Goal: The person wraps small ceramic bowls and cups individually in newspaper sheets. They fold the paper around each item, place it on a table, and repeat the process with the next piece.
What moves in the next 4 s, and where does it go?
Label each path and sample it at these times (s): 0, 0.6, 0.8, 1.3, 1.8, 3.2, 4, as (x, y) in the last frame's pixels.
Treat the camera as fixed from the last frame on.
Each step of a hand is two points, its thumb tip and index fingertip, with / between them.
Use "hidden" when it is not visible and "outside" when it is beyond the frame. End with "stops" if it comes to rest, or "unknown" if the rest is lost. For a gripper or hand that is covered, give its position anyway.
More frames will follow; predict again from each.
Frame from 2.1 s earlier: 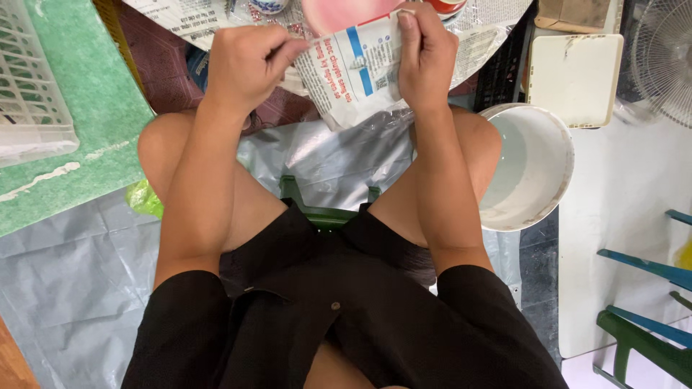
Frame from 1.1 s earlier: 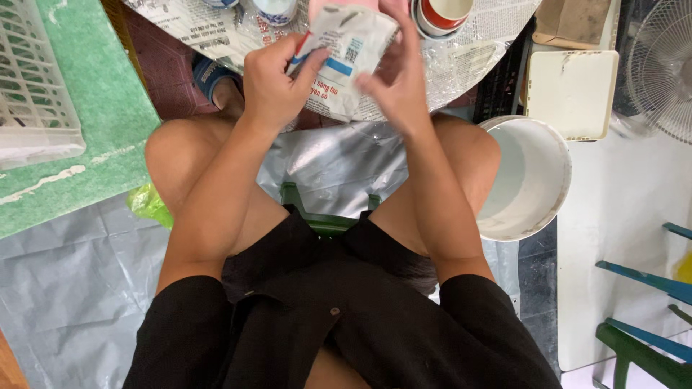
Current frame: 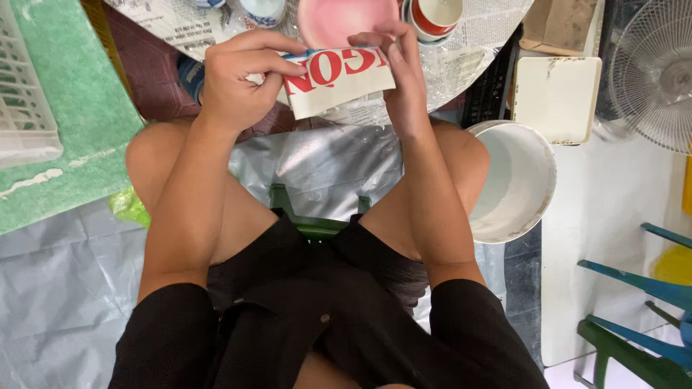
newspaper sheet with red lettering: (339, 78) (335, 80) (344, 88) (324, 108) (336, 104) (344, 103) (383, 92)
left hand: (277, 65)/(298, 63) (308, 71)/(313, 62) (289, 71)/(306, 68) (307, 89)/(307, 79) (334, 92)/(327, 80) (333, 105)/(293, 102) (335, 97)/(317, 96)
right hand: (390, 52)/(374, 36) (357, 69)/(360, 54) (365, 77)/(362, 65) (364, 94)/(341, 95) (357, 64)/(352, 63) (368, 59)/(368, 52) (410, 47)/(406, 44)

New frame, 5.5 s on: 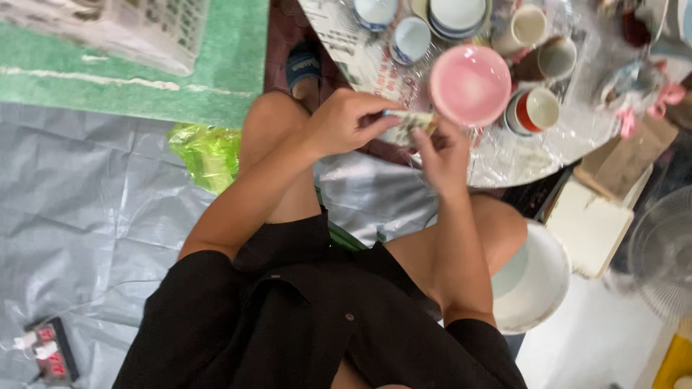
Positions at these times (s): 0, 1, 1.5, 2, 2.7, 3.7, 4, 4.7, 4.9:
newspaper sheet with blue headline and photo: hidden hidden hidden hidden hidden outside outside outside (531, 17)
right hand: (418, 131)/(415, 126) (310, 177)/(298, 171) (301, 185)/(292, 181) (359, 148)/(355, 138) (431, 105)/(447, 77) (430, 110)/(443, 76) (423, 95)/(437, 62) (452, 78)/(448, 56) (539, 68)/(498, 37)

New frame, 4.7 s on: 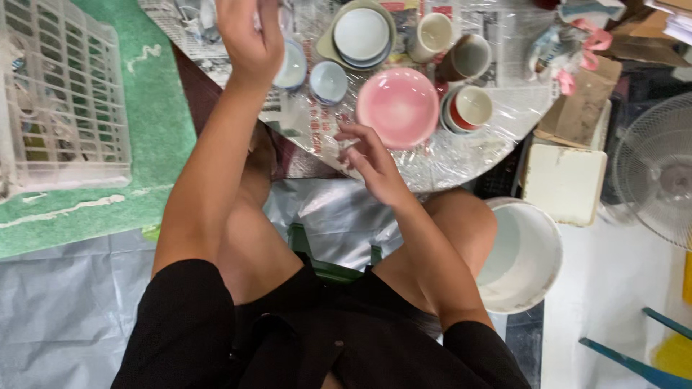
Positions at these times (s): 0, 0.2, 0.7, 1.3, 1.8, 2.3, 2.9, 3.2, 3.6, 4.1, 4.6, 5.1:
newspaper sheet with blue headline and photo: (380, 60) (400, 82) (417, 139) (420, 138) (407, 130) (403, 125) (439, 111) (440, 115) (438, 113) (426, 116) (428, 115) (376, 121)
small white ceramic bowl: hidden hidden hidden (396, 151) (398, 150) (394, 150) (388, 114) (319, 64) (320, 66) (317, 72) (329, 73) hidden
right hand: (353, 150)/(345, 126) (425, 121)/(382, 98) (464, 123)/(429, 87) (464, 128)/(429, 90) (464, 127)/(429, 94) (461, 128)/(428, 95) (499, 120)/(471, 97) (501, 126)/(476, 104) (500, 123)/(472, 100) (486, 122)/(459, 98) (486, 120)/(460, 92) (410, 129)/(448, 96)

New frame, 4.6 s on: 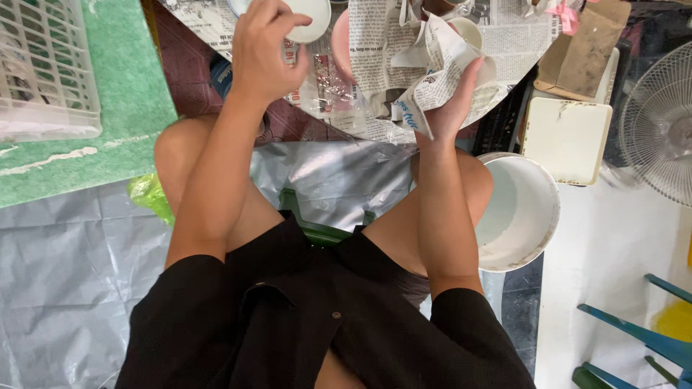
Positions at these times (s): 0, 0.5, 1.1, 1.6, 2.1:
newspaper sheet with blue headline and photo: (416, 63) (358, 69) (349, 88) (385, 84) (372, 81)
left hand: (304, 49)/(305, 28) (319, 39)/(317, 35) (325, 54)/(326, 46) (344, 53)/(342, 48) (338, 30)/(330, 32)
right hand: (480, 63)/(452, 33) (396, 78)/(438, 39) (377, 82)/(387, 56) (466, 48)/(453, 59) (424, 54)/(411, 46)

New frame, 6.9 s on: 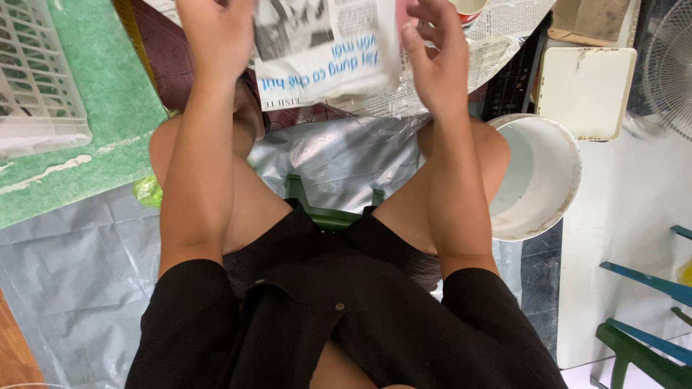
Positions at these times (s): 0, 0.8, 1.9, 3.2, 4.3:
newspaper sheet with blue headline and photo: (324, 45) (373, 80) (347, 59) (348, 97) (356, 107)
left hand: outside (266, 32)/(298, 38) (297, 43)/(293, 22) (342, 64)/(331, 53) (355, 87)/(356, 64)
right hand: (408, 32)/(421, 8) (424, 36)/(429, 31) (405, 50)/(431, 10) (389, 57)/(414, 11) (397, 58)/(398, 53)

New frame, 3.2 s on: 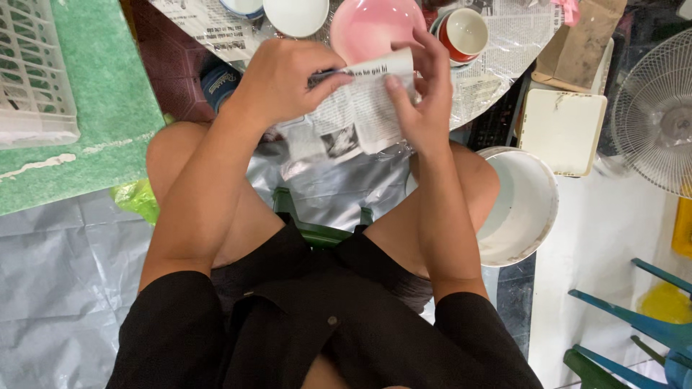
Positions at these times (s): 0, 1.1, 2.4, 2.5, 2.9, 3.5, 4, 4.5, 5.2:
newspaper sheet with blue headline and photo: (351, 113) (358, 123) (382, 75) (379, 81) (373, 88) (362, 83) (365, 99) (379, 108) (367, 69)
left hand: (349, 83)/(339, 71) (360, 105)/(362, 84) (348, 65)/(352, 47) (343, 70)/(352, 48) (314, 64)/(343, 67) (336, 53)/(338, 42) (326, 74)/(331, 65) (349, 83)/(333, 84) (351, 70)/(359, 49)
right hand: (392, 80)/(418, 41) (399, 81)/(401, 77) (405, 76)/(411, 63) (405, 80)/(411, 66) (439, 60)/(415, 38) (395, 73)/(400, 53) (412, 66)/(410, 59) (437, 60)/(416, 59) (381, 76)/(382, 72)

